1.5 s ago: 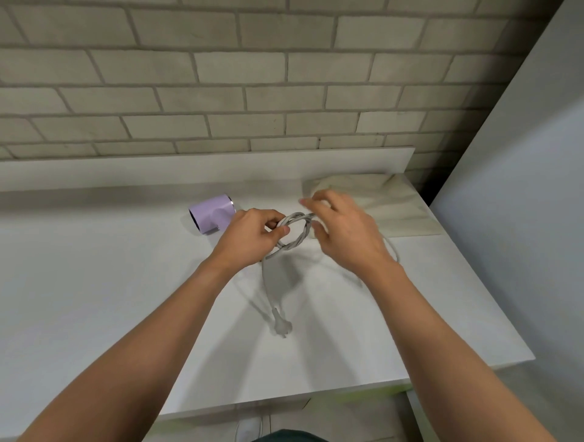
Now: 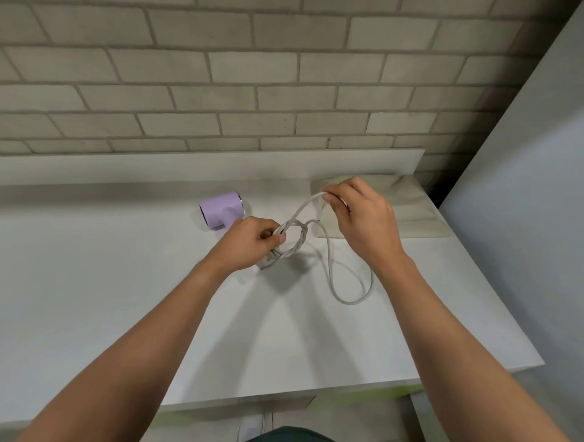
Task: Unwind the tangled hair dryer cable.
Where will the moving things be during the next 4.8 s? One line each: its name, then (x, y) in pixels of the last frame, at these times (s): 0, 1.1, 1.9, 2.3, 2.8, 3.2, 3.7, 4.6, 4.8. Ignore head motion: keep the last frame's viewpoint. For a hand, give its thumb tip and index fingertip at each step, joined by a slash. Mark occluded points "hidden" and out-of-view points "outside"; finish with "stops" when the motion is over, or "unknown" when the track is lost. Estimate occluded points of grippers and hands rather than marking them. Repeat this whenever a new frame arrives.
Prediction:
grey hair dryer cable with plug: (302, 233) (306, 226) (319, 248) (319, 251) (315, 252) (311, 243) (318, 241) (322, 234) (323, 232)
left hand: (283, 236)/(276, 246) (292, 239)/(297, 230) (298, 249)/(310, 241) (298, 215)/(304, 208) (305, 226)/(307, 233) (287, 205)/(286, 209) (305, 214)/(311, 214) (307, 197)/(304, 199) (291, 186)/(292, 191)
right hand: (328, 192)/(326, 189) (393, 245)/(386, 247) (322, 227)/(319, 230) (324, 238)/(321, 233) (312, 242)/(320, 233) (322, 222)/(313, 221) (318, 234)/(326, 227) (321, 218)/(319, 209) (322, 213)/(317, 209)

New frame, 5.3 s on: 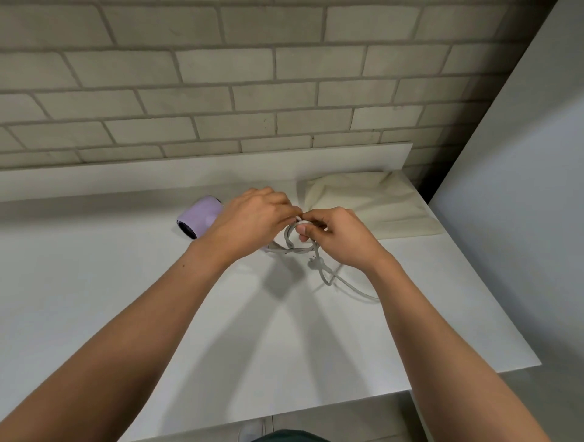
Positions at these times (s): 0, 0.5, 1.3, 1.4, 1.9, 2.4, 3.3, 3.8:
grey hair dryer cable with plug: (307, 248) (302, 237) (303, 247) (298, 251) (293, 254) (293, 249) stops
left hand: (293, 216)/(298, 211) (265, 172)/(266, 173) (275, 189)/(275, 186) (254, 170)/(259, 171) (267, 217)/(278, 186) (276, 225)/(272, 207) (285, 207)/(285, 202) (256, 201)/(265, 179)
right hand: (300, 225)/(299, 235) (307, 226)/(305, 238) (302, 225)/(297, 224) (303, 226)/(298, 226) (298, 232)/(290, 235) (300, 222)/(294, 227) (303, 218)/(295, 222) (300, 224)/(295, 233)

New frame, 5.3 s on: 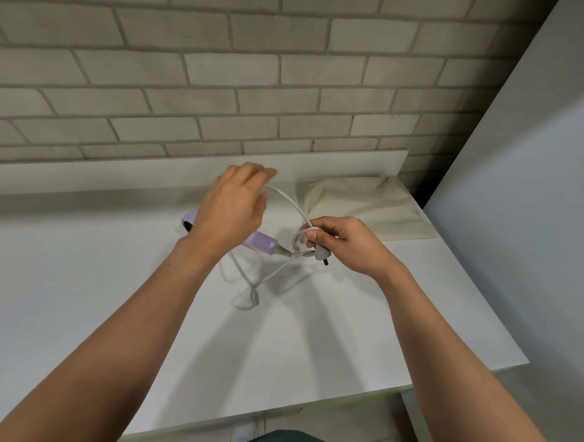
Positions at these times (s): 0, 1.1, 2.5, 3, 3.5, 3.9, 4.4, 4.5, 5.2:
grey hair dryer cable with plug: (295, 251) (288, 259) (307, 243) (292, 253) (285, 250) stops
left hand: (263, 194)/(271, 174) (236, 251)/(247, 251) (302, 248)/(302, 243) (299, 244)/(298, 236) (290, 242)/(290, 239) (287, 233)/(290, 234) (288, 232)/(293, 231) (289, 231)/(292, 230) (284, 224)/(284, 229)
right hand: (309, 230)/(304, 238) (320, 226)/(314, 225) (327, 224)/(324, 221) (308, 242)/(301, 232) (310, 229)/(308, 227) (330, 216)/(329, 218) (303, 227)/(306, 226) (304, 224)/(307, 224) (352, 207)/(351, 207)

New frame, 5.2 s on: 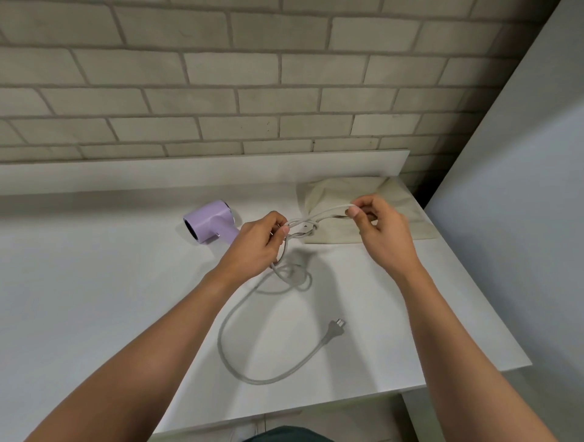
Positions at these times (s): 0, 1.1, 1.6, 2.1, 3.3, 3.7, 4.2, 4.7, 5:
grey hair dryer cable with plug: (285, 251) (293, 238) (296, 233) (287, 240) (304, 238) (293, 242) (300, 227) (292, 251) (293, 253)
left hand: (285, 225)/(284, 230) (278, 221)/(280, 227) (284, 223)/(284, 226) (284, 225)/(287, 227) (285, 228)/(291, 232) (284, 226)/(290, 229) (274, 228)/(281, 231) (278, 233)/(285, 237) (274, 235)/(284, 240)
right hand: (353, 208)/(352, 208) (354, 185)/(356, 184) (373, 227)/(354, 198) (297, 235)/(299, 210) (344, 225)/(332, 202) (312, 225)/(307, 214) (380, 196)/(377, 191) (302, 237)/(301, 231) (309, 233)/(304, 218)

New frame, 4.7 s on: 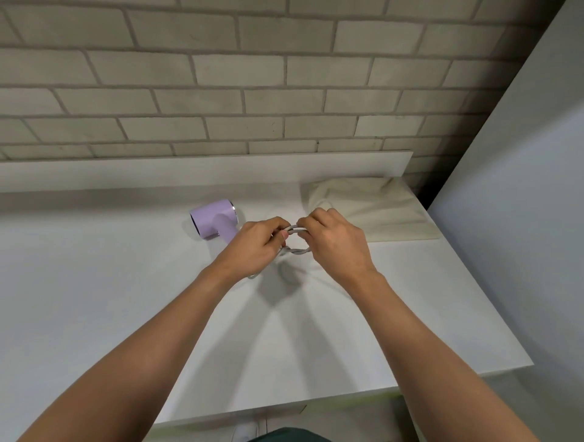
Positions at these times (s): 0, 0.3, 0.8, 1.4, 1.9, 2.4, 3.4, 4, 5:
grey hair dryer cable with plug: (296, 248) (297, 250) (305, 239) (311, 239) (300, 245) (307, 244) (304, 252) (300, 261) (290, 259)
left hand: (282, 230)/(289, 234) (279, 231)/(288, 236) (284, 229)/(291, 233) (274, 230)/(287, 234) (280, 227)/(288, 235) (277, 233)/(287, 241) (287, 239)/(294, 239) (281, 239)/(282, 240) (284, 230)/(295, 217)
right hand: (305, 234)/(305, 228) (312, 230)/(308, 215) (322, 219)/(320, 209) (355, 222)/(352, 192) (307, 223)/(308, 219) (323, 216)/(318, 193) (344, 210)/(339, 208) (376, 252)/(369, 249) (297, 235)/(296, 223)

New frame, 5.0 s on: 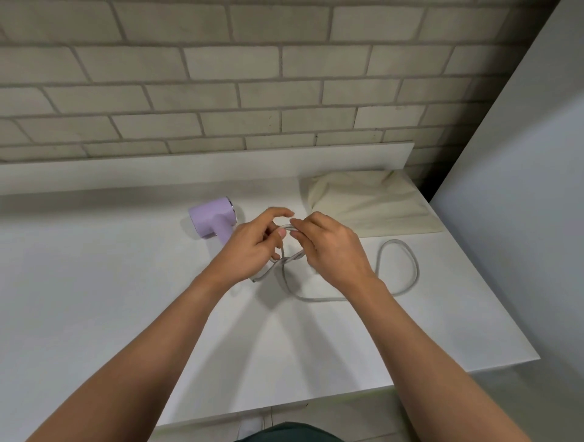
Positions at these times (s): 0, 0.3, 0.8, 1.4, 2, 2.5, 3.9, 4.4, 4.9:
grey hair dryer cable with plug: (289, 258) (293, 249) (299, 246) (301, 244) (307, 246) (311, 250) (318, 257) (319, 251) (314, 251)
left hand: (282, 228)/(293, 214) (278, 223)/(292, 219) (292, 222)/(295, 223) (300, 228)/(297, 224) (306, 231)/(304, 230) (307, 232)/(304, 237) (312, 244)/(308, 243) (310, 234)/(308, 241) (303, 238)/(303, 243)
right hand: (296, 233)/(295, 221) (309, 220)/(306, 214) (314, 223)/(309, 199) (344, 194)/(337, 194) (315, 221)/(322, 220) (367, 183)/(366, 182) (335, 197)/(331, 190) (375, 214)/(352, 168) (356, 192)/(352, 193)

